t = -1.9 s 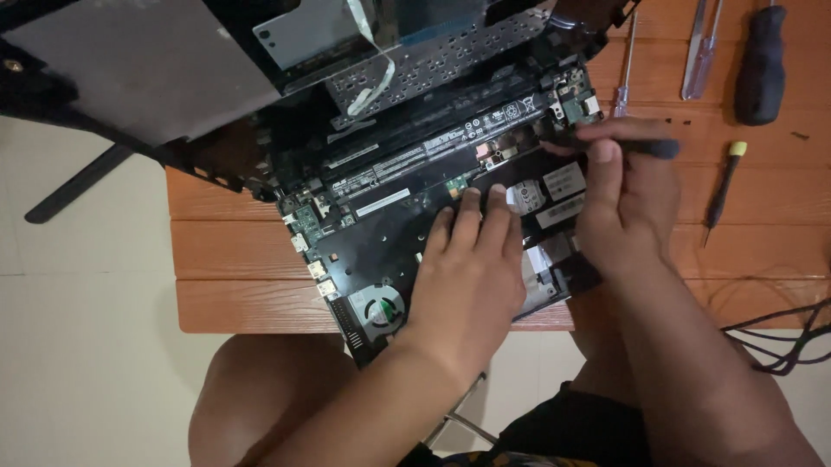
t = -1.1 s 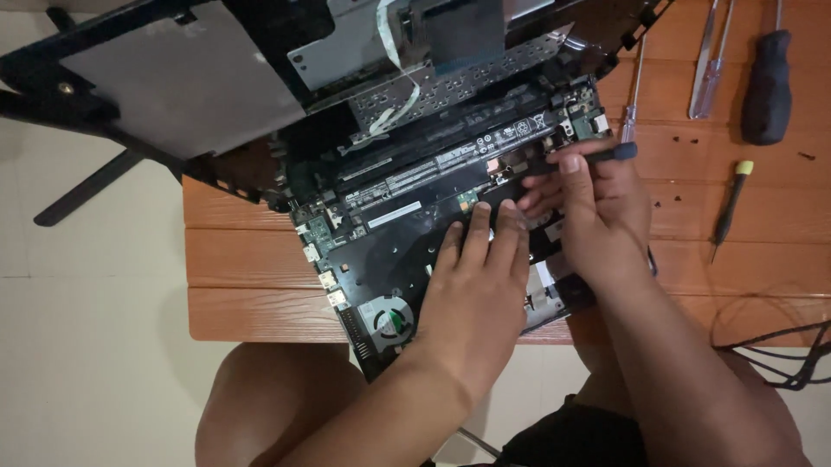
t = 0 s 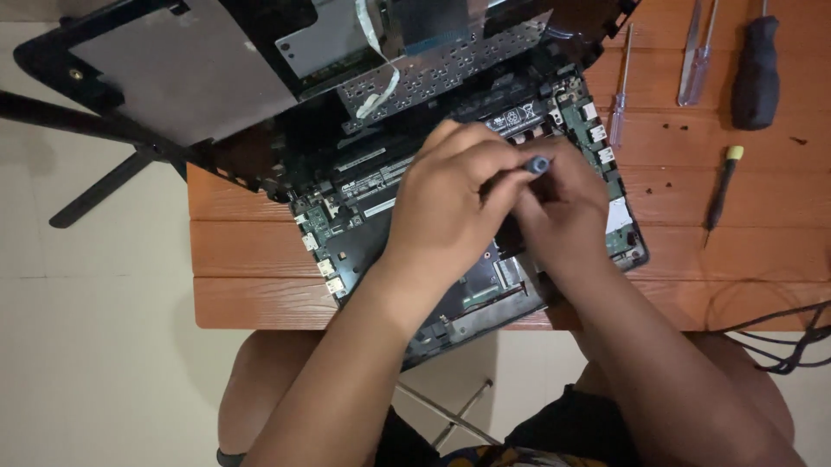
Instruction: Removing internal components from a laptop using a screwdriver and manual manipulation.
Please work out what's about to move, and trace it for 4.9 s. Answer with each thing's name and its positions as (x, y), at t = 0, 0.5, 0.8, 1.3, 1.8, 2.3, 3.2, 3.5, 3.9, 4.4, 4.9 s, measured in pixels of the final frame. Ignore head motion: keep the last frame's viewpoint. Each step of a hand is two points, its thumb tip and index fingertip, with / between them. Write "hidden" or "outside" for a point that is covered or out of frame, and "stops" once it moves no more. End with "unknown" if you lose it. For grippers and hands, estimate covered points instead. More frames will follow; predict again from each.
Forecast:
black precision screwdriver with blue cap: (514, 171) (517, 166) (519, 153) (515, 155) (507, 157) (513, 147) (512, 149) (511, 143) (519, 145) (507, 147) (505, 137)
left hand: (527, 175)/(525, 163) (542, 170)/(521, 168) (532, 157)/(527, 147) (541, 161)/(523, 162) (540, 156)/(518, 164) (536, 151)/(531, 148) (541, 153)/(523, 164) (533, 147)/(539, 131) (550, 150)/(544, 146) (541, 152)/(543, 140) (521, 149)/(520, 111)
right hand: (512, 167)/(517, 161) (514, 166)/(516, 159) (515, 157)/(512, 160) (512, 158)/(521, 165) (502, 165)/(517, 155) (504, 164)/(505, 157) (499, 168)/(511, 144) (510, 155)/(511, 163) (512, 156)/(515, 144) (511, 162)/(506, 160) (515, 151)/(512, 158)

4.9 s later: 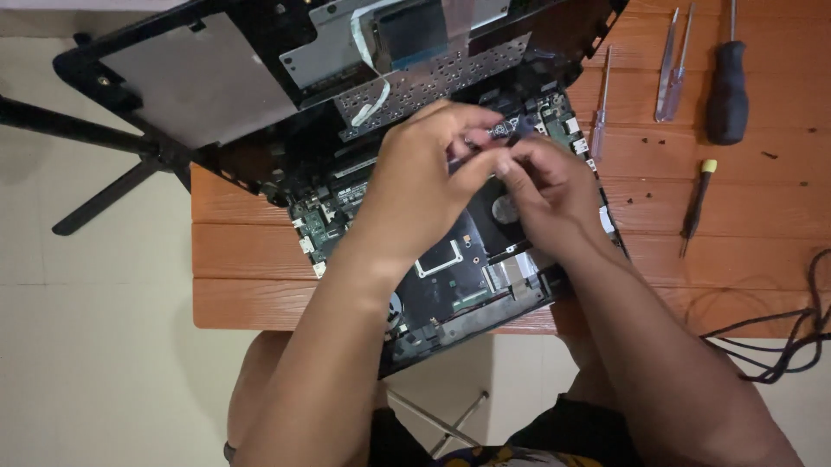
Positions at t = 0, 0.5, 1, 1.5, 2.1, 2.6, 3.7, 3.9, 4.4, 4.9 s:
black precision screwdriver with blue cap: (491, 148) (554, 124) (556, 126) (525, 141) (563, 126) (552, 136) (584, 116) (582, 117) (584, 118) (536, 147)
left hand: (504, 159)/(503, 124) (493, 167)/(499, 148) (462, 169)/(473, 161) (455, 177)/(467, 169) (469, 217)/(464, 193) (470, 216)/(466, 191) (500, 254)/(507, 218) (504, 262)/(511, 226) (506, 263)/(515, 225) (516, 261)/(516, 222)
right hand: (501, 162)/(498, 168) (561, 130)/(562, 103) (554, 134)/(555, 114) (514, 151)/(513, 138) (573, 125)/(555, 122) (562, 133)/(542, 131) (596, 111)/(578, 110) (594, 111)/(578, 111) (580, 117)/(575, 113) (533, 144)/(531, 138)

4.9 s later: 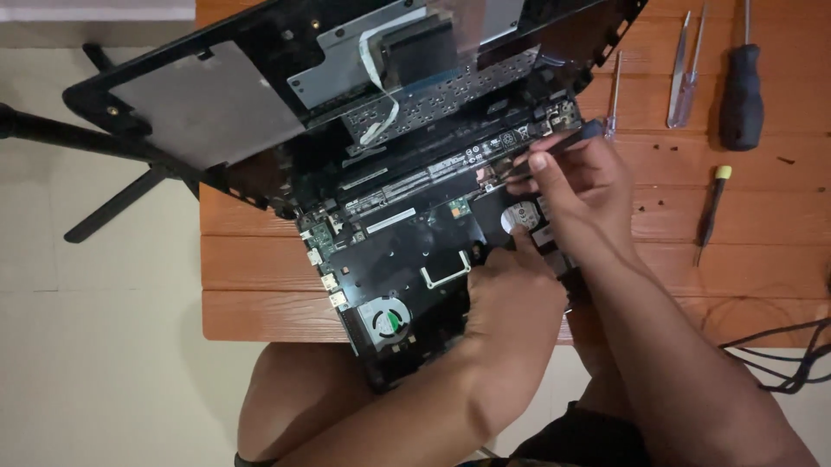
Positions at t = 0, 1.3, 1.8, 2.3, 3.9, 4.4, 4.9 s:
black precision screwdriver with blue cap: (545, 154) (524, 169) (506, 174) (510, 173) (577, 136) (577, 142) (560, 152)
left hand: (525, 269)/(525, 230) (515, 273)/(516, 252) (520, 178)/(518, 162) (525, 177)/(527, 166) (392, 234)/(372, 263) (96, 112)/(118, 137) (375, 250)/(382, 192)
right hand: (542, 152)/(540, 145) (512, 175)/(505, 161) (509, 181)/(511, 198) (503, 178)/(511, 179) (562, 140)/(563, 134) (566, 140)/(572, 137) (541, 152)/(544, 152)

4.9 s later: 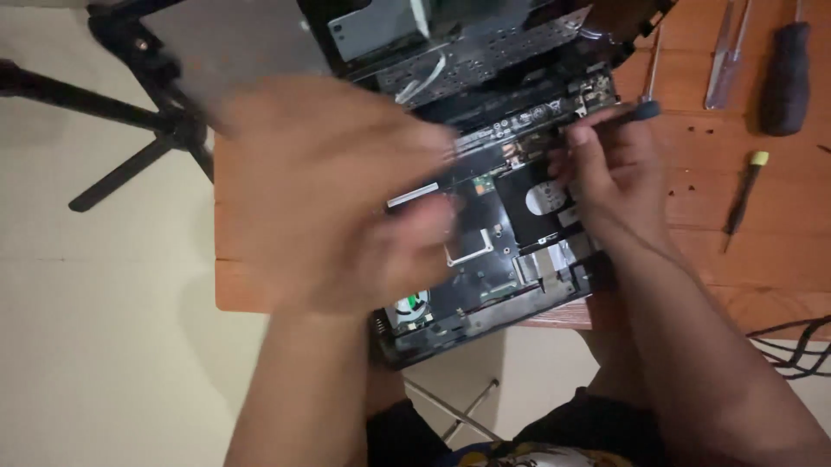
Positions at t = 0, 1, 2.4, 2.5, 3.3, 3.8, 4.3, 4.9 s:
black precision screwdriver with blue cap: (597, 130) (553, 144) (536, 143) (534, 145) (542, 148) (541, 143) (536, 143) (545, 143)
left hand: (436, 209)/(442, 148) (563, 159)/(576, 125) (568, 146)/(589, 116) (564, 141)/(572, 138) (570, 150)/(578, 143) (570, 146)/(557, 147) (571, 150)/(551, 148) (574, 153)/(572, 139)
right hand: (577, 128)/(579, 129) (539, 150)/(540, 139) (538, 154)/(532, 161) (532, 157)/(522, 151) (537, 160)/(520, 144) (531, 157)/(533, 157) (525, 161)/(533, 146) (538, 150)/(541, 150)

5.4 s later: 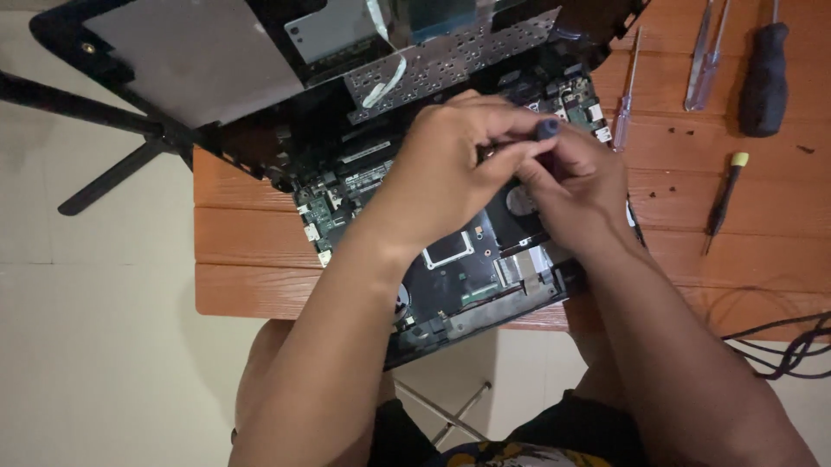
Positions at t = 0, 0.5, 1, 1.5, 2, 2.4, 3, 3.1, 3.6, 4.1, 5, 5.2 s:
left hand: (543, 150)/(557, 126) (544, 147)/(538, 146) (543, 150)/(522, 156) (556, 152)/(526, 156) (544, 149)/(535, 147) (545, 153)/(525, 158) (541, 156)/(547, 143) (540, 147)/(542, 143) (544, 153)/(541, 145) (542, 149)/(520, 158) (536, 161)/(552, 147) (547, 155)/(505, 165)
right hand: (513, 155)/(514, 140) (513, 163)/(510, 162) (505, 162)/(512, 151) (509, 165)/(519, 152) (516, 156)/(528, 152) (505, 169)/(515, 145) (519, 151)/(518, 143) (514, 158)/(510, 150) (513, 160)/(503, 152) (510, 160)/(505, 158) (511, 161)/(510, 144) (511, 165)/(516, 131)

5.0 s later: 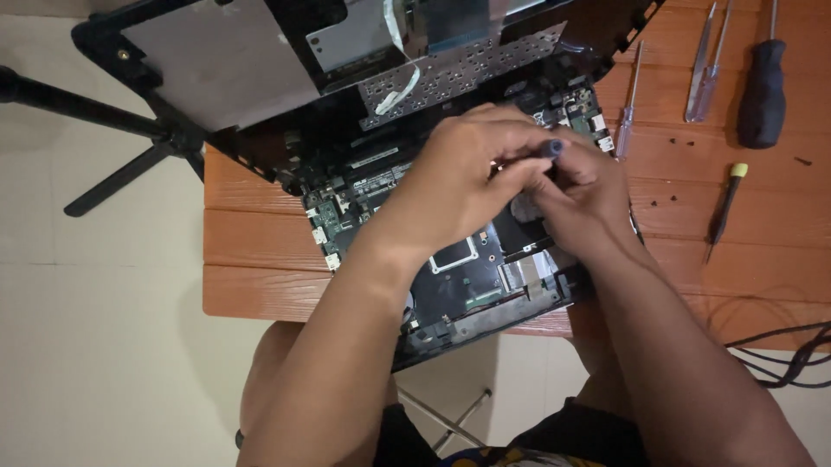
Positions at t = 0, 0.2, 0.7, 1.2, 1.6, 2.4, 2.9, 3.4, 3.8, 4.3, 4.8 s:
black precision screwdriver with blue cap: (525, 157) (524, 158) (521, 150) (522, 161) (519, 155) (521, 155) (526, 156) (534, 156) (604, 122) (599, 120) (564, 135)
left hand: (542, 168)/(558, 154) (553, 162)/(512, 171) (547, 156)/(526, 157) (543, 166)/(522, 170) (544, 158)/(525, 155) (554, 167)/(560, 149) (552, 163)/(573, 138) (604, 178)/(576, 127) (25, 40)/outside (52, 26)/outside (88, 23)/(165, 16)
right hand: (517, 167)/(515, 151) (516, 172)/(522, 139) (513, 169)/(522, 170) (512, 170)/(518, 144) (521, 165)/(518, 173) (517, 165)/(517, 152) (519, 166)/(514, 147) (529, 166)/(526, 163) (609, 118)/(659, 70) (594, 119)/(653, 71) (562, 133)/(610, 85)

